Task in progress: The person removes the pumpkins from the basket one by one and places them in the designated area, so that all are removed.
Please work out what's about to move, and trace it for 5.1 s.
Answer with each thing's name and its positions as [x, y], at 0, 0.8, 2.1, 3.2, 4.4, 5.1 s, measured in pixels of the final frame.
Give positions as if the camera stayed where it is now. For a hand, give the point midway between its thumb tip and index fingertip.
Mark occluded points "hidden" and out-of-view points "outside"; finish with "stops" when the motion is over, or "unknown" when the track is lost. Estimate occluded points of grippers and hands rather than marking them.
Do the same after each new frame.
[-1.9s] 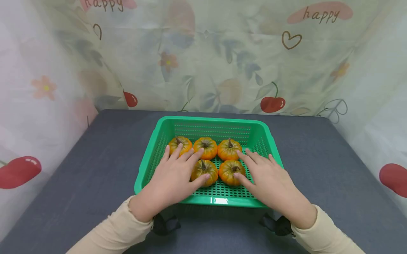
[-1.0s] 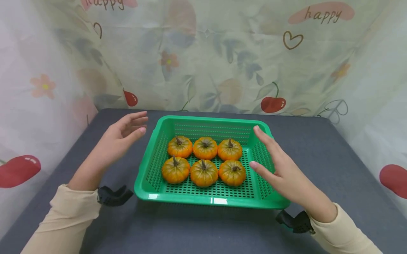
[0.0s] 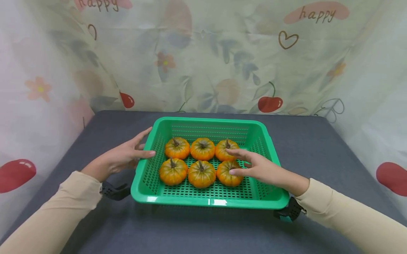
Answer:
small orange pumpkin: [230, 174] [229, 177] [230, 188] [242, 172] [289, 139] [290, 141]
right hand: [226, 159] [226, 170] [228, 185] [240, 167] [289, 137] [288, 138]

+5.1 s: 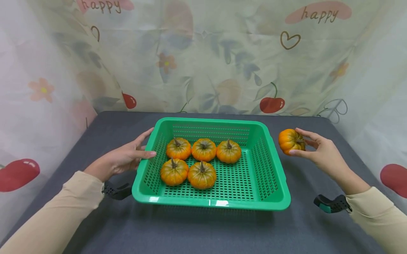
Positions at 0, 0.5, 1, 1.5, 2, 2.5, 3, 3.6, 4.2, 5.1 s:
small orange pumpkin: [292, 142] [287, 149] stops
right hand: [289, 139] [283, 144] stops

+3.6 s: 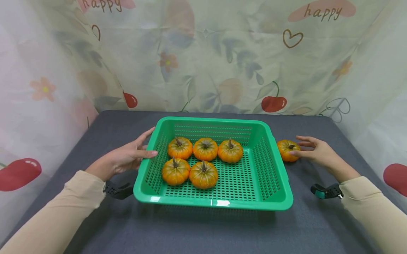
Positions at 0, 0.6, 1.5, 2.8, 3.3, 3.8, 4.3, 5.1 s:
small orange pumpkin: [203, 175] [203, 175] [203, 175] [203, 175] [202, 177] [202, 178] [202, 178] [208, 166]
right hand: [290, 143] [300, 131] [262, 118] [202, 164] [201, 171] [200, 176] [200, 175] [205, 163]

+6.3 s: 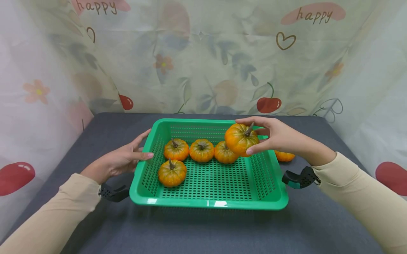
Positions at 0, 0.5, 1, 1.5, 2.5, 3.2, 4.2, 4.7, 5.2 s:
small orange pumpkin: [242, 140] [265, 138] [285, 136] [297, 136] [307, 142] [310, 146] [308, 154] stops
right hand: [239, 136] [261, 135] [281, 133] [294, 132] [302, 137] [304, 139] [302, 147] stops

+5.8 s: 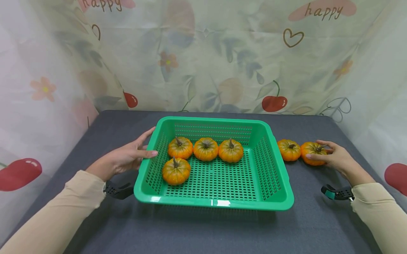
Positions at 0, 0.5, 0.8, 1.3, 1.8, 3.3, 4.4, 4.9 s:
right hand: [308, 146] [309, 146] [312, 145] [317, 140] [318, 133] [261, 114] [200, 132] [186, 151]

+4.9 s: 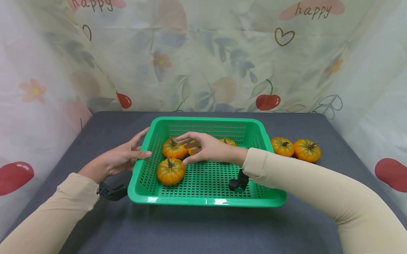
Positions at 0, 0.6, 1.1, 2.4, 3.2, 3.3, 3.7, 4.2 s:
small orange pumpkin: [170, 171] [170, 171] [169, 175] [180, 171] [191, 159] [193, 157] [203, 143] [222, 129]
right hand: [180, 150] [176, 164] [172, 171] [180, 167] [192, 156] [193, 154] [204, 141] [222, 127]

